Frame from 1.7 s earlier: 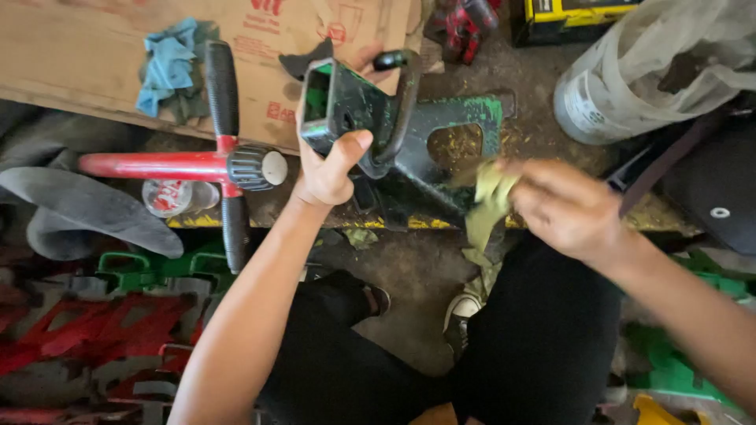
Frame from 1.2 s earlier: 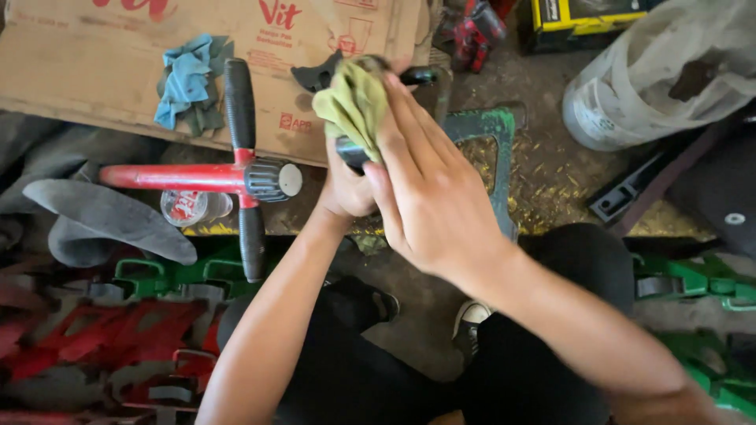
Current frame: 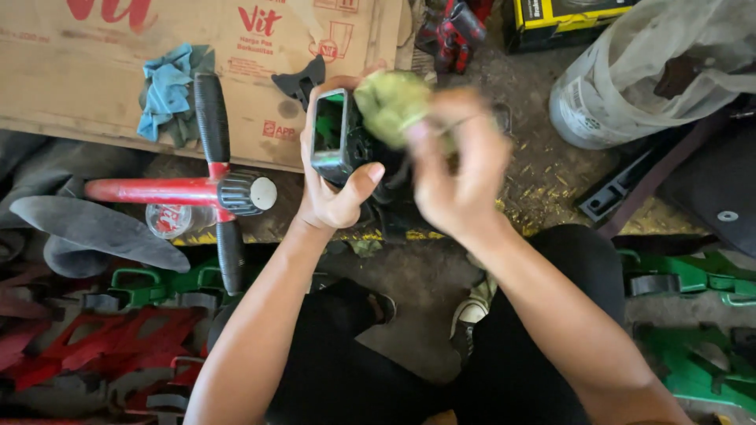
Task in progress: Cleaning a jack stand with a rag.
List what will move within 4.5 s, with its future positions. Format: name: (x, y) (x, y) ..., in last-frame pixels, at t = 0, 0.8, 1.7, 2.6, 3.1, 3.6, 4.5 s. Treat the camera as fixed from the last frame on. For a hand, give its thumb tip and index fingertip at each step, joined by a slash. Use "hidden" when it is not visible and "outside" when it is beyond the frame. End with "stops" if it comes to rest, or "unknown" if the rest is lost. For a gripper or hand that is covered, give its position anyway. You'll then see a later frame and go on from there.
green and black jack stand: (380, 159) (378, 150) (406, 152) (402, 150) (414, 153) (419, 157) (398, 149)
yellow-green rag: (392, 104) (413, 118) (411, 62) (411, 80) (419, 85) (432, 83) (436, 264)
left hand: (380, 173)/(361, 90) (360, 169)/(346, 86) (398, 172)/(374, 93) (403, 175)/(382, 91) (421, 178)/(397, 100) (415, 175)/(391, 97) (368, 168)/(351, 98)
right hand: (419, 125)/(421, 121) (410, 142)/(416, 95) (438, 57)/(416, 49) (421, 101)/(399, 80) (429, 92)/(425, 65) (455, 90)/(457, 93) (411, 215)/(412, 221)

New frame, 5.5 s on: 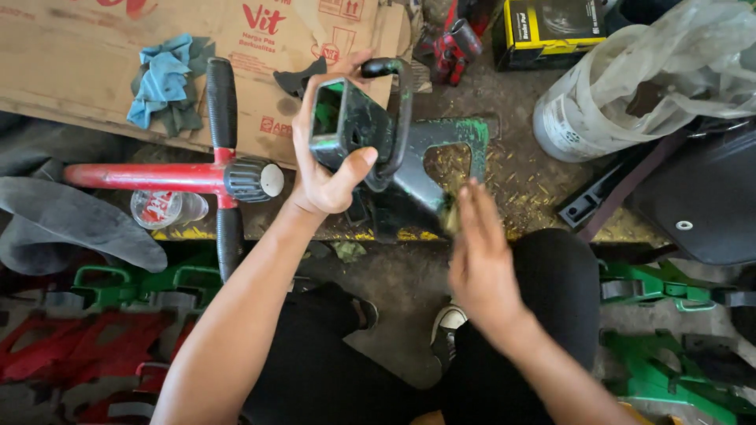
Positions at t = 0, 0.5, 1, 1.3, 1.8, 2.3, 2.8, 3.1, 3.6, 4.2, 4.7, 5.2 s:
green and black jack stand: (396, 151) (392, 147) (395, 149) (397, 148) (403, 130) (401, 116) (392, 127) (391, 124) (395, 132) (397, 137) (398, 144) (386, 141)
yellow-green rag: (450, 216) (418, 215) (386, 214) (367, 214) (385, 191) (434, 173) (479, 147) (468, 83) (429, 74) (469, 80) (492, 98) (498, 96)
left hand: (373, 157)/(357, 90) (358, 154)/(342, 82) (371, 156)/(364, 90) (372, 157)/(365, 91) (371, 102)/(359, 61) (340, 85)/(322, 58) (335, 96)/(332, 80) (330, 104)/(327, 86) (341, 116)/(336, 96) (344, 121)/(308, 66) (342, 130)/(304, 77) (324, 130)/(299, 79)
right hand: (464, 236)/(465, 187) (402, 231)/(378, 206) (394, 235)/(373, 224) (394, 234)/(373, 218) (409, 214)/(383, 195) (443, 205)/(434, 189) (486, 157)/(488, 120) (479, 90)/(482, 58) (432, 80)/(439, 49) (473, 90)/(484, 72) (482, 92)/(477, 101) (480, 90)/(482, 103)

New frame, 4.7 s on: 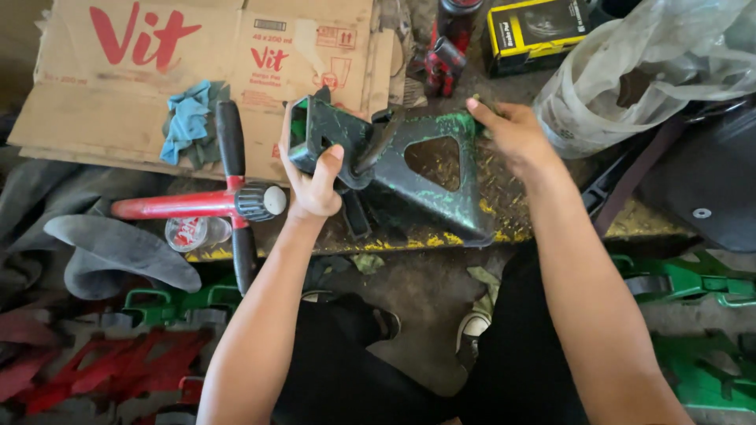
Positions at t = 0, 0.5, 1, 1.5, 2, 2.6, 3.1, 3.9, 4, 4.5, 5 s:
green and black jack stand: (390, 163) (379, 160) (379, 148) (378, 153) (369, 144) (382, 160) (371, 168) (390, 192) (388, 180) (393, 180) (413, 165)
yellow-green rag: (484, 109) (488, 106) (498, 151) (515, 154) (534, 158) (428, 146) (336, 135) (331, 146) (339, 142) (336, 149) (400, 117)
left hand: (335, 155)/(297, 111) (319, 157)/(293, 113) (322, 163)/(313, 146) (310, 154)/(289, 131) (303, 153)/(287, 140) (369, 168)/(313, 130) (402, 167)/(382, 131) (399, 163)/(363, 126) (406, 169)/(379, 131) (417, 168)/(376, 126) (413, 170)/(350, 108)
right hand: (473, 104)/(471, 113) (469, 103)/(474, 115) (478, 144)/(495, 163) (475, 152)/(514, 206) (552, 107)/(528, 148) (435, 171)/(427, 127) (365, 162)/(366, 140) (365, 116)/(358, 113) (374, 119)/(338, 109) (376, 129)/(357, 122) (425, 125)/(382, 101)

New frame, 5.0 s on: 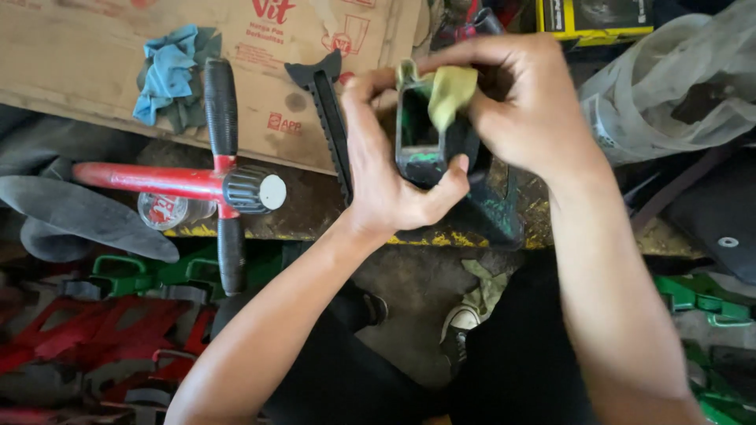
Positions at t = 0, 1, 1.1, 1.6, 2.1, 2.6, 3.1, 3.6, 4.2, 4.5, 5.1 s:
green and black jack stand: (461, 153) (404, 154) (400, 152) (394, 147) (401, 150) (389, 153) (390, 152) (393, 148) stops
yellow-green rag: (449, 92) (462, 93) (501, 60) (460, 94) (432, 119) (411, 137) (416, 143) (444, 143) (457, 149) (465, 152) hidden
left hand: (458, 159)/(394, 74) (355, 155)/(340, 141) (339, 149)/(320, 128) (337, 140)/(318, 121) (349, 142)/(329, 123) (327, 145)/(317, 129) (324, 143)/(314, 126) (332, 143)/(319, 127) (334, 145)/(321, 129) (344, 143)/(328, 128) (353, 134)/(335, 126)
right hand: (478, 105)/(432, 69) (475, 98)/(450, 69) (510, 54)/(510, 32) (489, 118)/(486, 115) (423, 140)/(424, 134) (404, 135)/(407, 148) (419, 121)/(405, 129) (484, 103)/(446, 111) (531, 71)/(472, 77) (528, 98)/(466, 118) (491, 132)/(465, 146)

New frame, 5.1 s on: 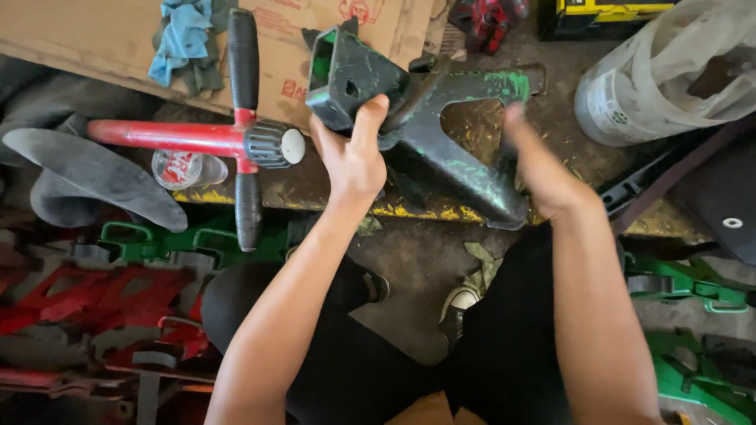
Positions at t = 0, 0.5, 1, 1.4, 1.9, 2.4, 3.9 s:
yellow-green rag: hidden hidden hidden (432, 197) (435, 199) (448, 121) (513, 89)
left hand: (374, 99)/(355, 92) (356, 93)/(343, 83) (358, 90)/(339, 72) (361, 105)/(365, 85) (357, 107)/(359, 89) (351, 94)/(340, 84) (373, 102)/(360, 86)
right hand: (510, 105)/(479, 123) (501, 116)/(480, 116) (496, 138)/(479, 133) (492, 181)/(480, 172) (469, 140)/(462, 127) (466, 129)/(467, 111) (557, 78)/(542, 58)

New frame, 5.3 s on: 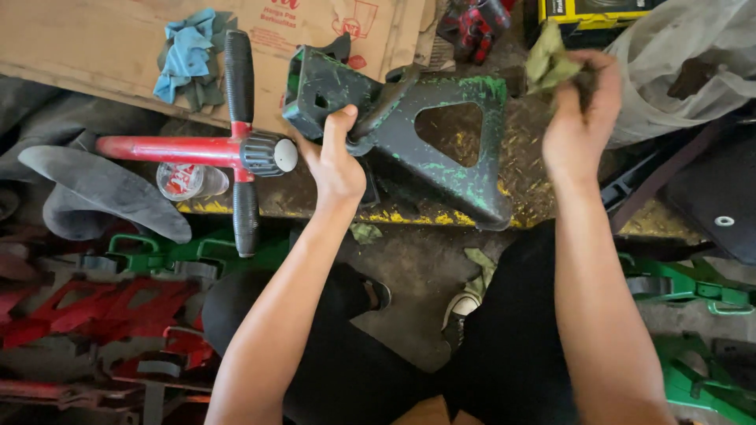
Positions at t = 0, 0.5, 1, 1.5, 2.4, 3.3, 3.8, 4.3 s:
green and black jack stand: (397, 128) (407, 127) (402, 127) (402, 125) (402, 122) (406, 119) (395, 108) (399, 114)
yellow-green rag: (549, 61) (495, 68) (503, 80) (504, 78) (532, 56) (480, 174) (411, 143) (455, 66)
left hand: (341, 112)/(323, 97) (367, 122)/(364, 113) (345, 112)/(335, 98) (345, 115)/(334, 99) (356, 113)/(341, 100) (368, 115)/(366, 105) (364, 108)/(350, 96) (354, 102)/(340, 88)
right hand: (565, 86)/(571, 59) (510, 60)/(504, 78) (521, 92)/(514, 70) (519, 75)/(519, 54) (546, 46)/(547, 22) (492, 233)/(480, 187) (417, 160)/(435, 94) (476, 68)/(478, 55)

